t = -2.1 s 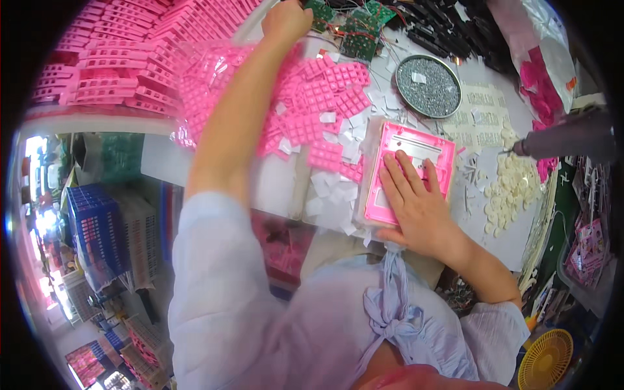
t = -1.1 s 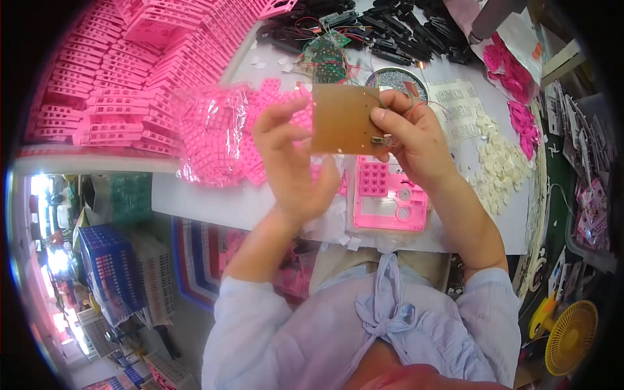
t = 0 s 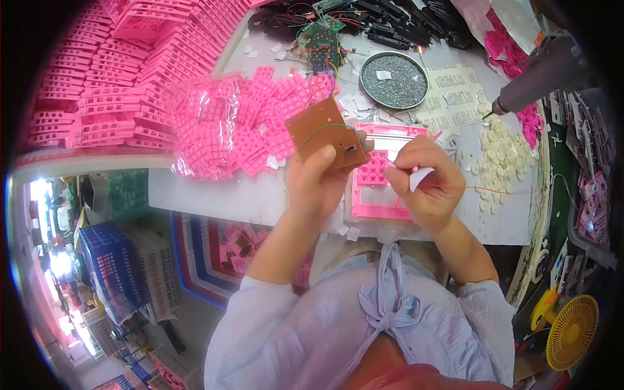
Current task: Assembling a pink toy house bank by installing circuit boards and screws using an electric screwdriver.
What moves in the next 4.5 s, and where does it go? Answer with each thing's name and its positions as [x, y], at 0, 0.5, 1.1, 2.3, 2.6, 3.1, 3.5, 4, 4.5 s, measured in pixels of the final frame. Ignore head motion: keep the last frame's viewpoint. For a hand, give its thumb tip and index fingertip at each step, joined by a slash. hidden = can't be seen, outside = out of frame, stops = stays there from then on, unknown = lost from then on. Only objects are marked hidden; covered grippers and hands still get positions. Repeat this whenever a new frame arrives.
brown and green circuit board with wires: [327, 136] [315, 136] [341, 142] [392, 167] [389, 169] [384, 167] [384, 168] [376, 169] [375, 171]
grey electric screwdriver: [541, 75] [541, 75] [541, 75] [541, 75] [541, 75] [541, 75] [541, 75] [506, 61] [464, 50]
left hand: [325, 148]/[336, 118] [320, 150]/[338, 125] [348, 159]/[359, 142] [369, 244]/[379, 215] [351, 237]/[354, 209] [341, 188]/[336, 176] [366, 211]/[372, 181] [366, 208]/[373, 177] [404, 85]/[400, 80]
right hand: [387, 170]/[397, 165] [386, 141]/[367, 124] [376, 141]/[374, 130] [397, 155]/[386, 143] [387, 153]/[383, 140] [384, 153]/[379, 141] [395, 170]/[392, 135] [414, 171]/[411, 141] [470, 11]/outside

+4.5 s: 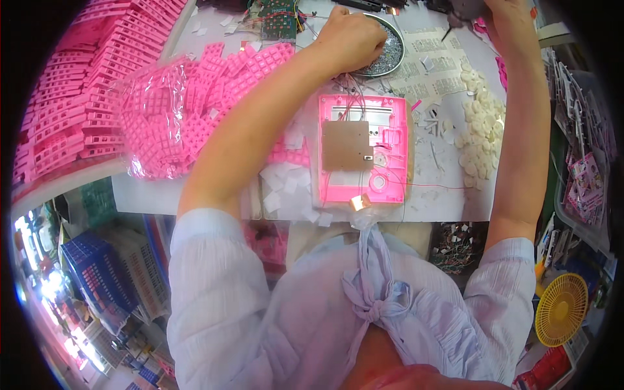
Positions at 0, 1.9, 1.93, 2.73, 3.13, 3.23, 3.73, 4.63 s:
grey electric screwdriver: [468, 8] [468, 97] [466, 97] [471, 61] [494, 39] [493, 39] [547, 88] [476, 100]
left hand: [377, 49]/[372, 44] [349, 161]/[350, 151] [349, 162]/[350, 152] [349, 163]/[349, 149] [344, 165]/[344, 145] [348, 158]/[349, 136] [404, 114]/[397, 104] [355, 149]/[340, 148]
right hand: outside [379, 111]/[370, 86] [377, 113]/[368, 88] [389, 79]/[379, 54] [451, 34]/[453, 31] [448, 32]/[449, 28] [486, 80]/[464, 31] [378, 131]/[356, 98]

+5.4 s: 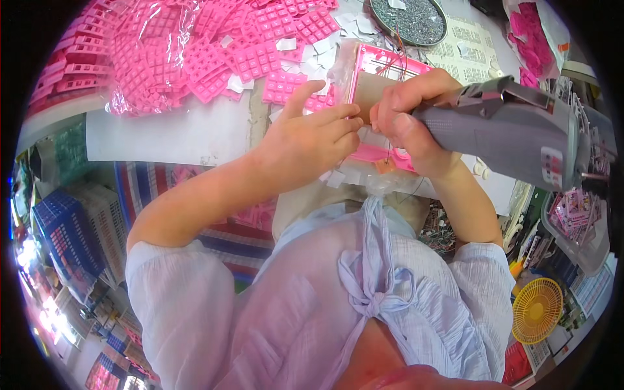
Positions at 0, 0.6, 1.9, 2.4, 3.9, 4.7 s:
brown and green circuit board with wires: [369, 96] [377, 100] stops
grey electric screwdriver: [502, 132] [543, 147] [503, 38] [535, 42] stops
left hand: [341, 144]/[346, 141] [369, 139]/[363, 130] [377, 179]/[379, 162] [366, 133]/[371, 125] [356, 127]/[359, 119] [361, 129]/[363, 121]
right hand: [385, 116]/[395, 101] [469, 146]/[458, 88] [392, 39]/[391, 12] [385, 124]/[362, 88] [386, 117]/[384, 115] [386, 115]/[387, 104]

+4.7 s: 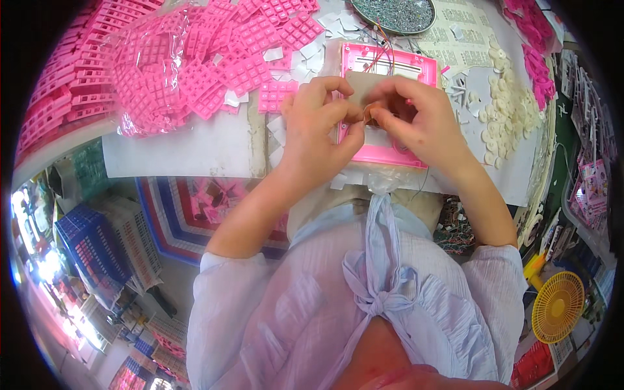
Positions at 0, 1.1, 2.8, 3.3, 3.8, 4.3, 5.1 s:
left hand: [357, 129]/[358, 120] [361, 123]/[364, 110] [345, 68]/[361, 84] [345, 125]/[350, 107] [369, 134]/[376, 118] [383, 171]/[393, 162] [379, 179]/[409, 163]
right hand: [379, 112]/[379, 101] [371, 144]/[371, 133] [374, 159]/[360, 132] [388, 162]/[369, 137] [406, 140]/[407, 118] [416, 172]/[420, 164] [429, 170]/[420, 149]

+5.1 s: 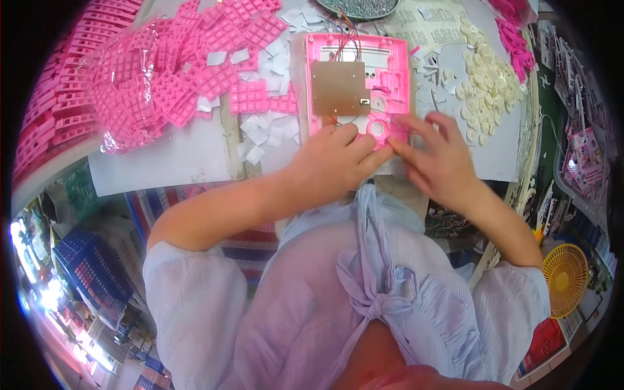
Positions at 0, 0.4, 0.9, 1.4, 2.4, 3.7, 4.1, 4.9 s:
left hand: [358, 167]/[387, 148] [340, 82]/[342, 64] [346, 22]/[326, 21] [357, 64]/[359, 56] [327, 41]/[324, 38] [348, 46]/[344, 35] [349, 41]/[345, 37] [354, 58]/[353, 55]
right hand: [409, 152]/[397, 131] [362, 42]/[373, 42] [352, 107]/[347, 88] [362, 116]/[350, 91] [371, 40]/[364, 29] [379, 55]/[378, 49] [379, 67]/[383, 56] [383, 97]/[385, 91]

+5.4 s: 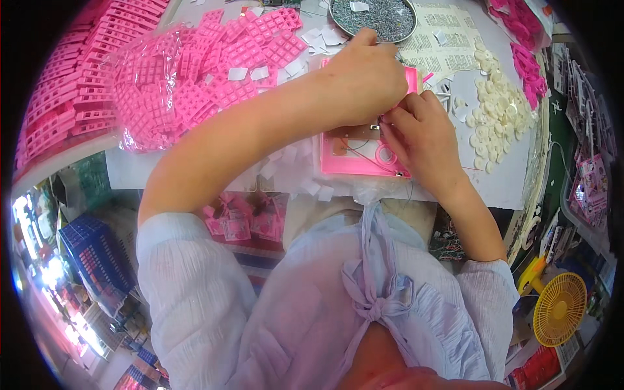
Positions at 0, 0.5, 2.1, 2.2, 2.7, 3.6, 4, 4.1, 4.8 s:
left hand: [375, 98]/[374, 93] [372, 86]/[375, 75] [380, 73]/[377, 68] [350, 35]/[345, 38] [367, 66]/[359, 56] [362, 97]/[367, 92] [353, 82]/[348, 79] [355, 80]/[348, 78] [346, 81]/[344, 75]
right hand: [389, 126]/[392, 120] [394, 113]/[395, 103] [394, 118]/[387, 101] [402, 122]/[392, 106] [379, 70]/[385, 62] [408, 55]/[391, 32] [383, 36]/[370, 25] [388, 80]/[376, 67] outside

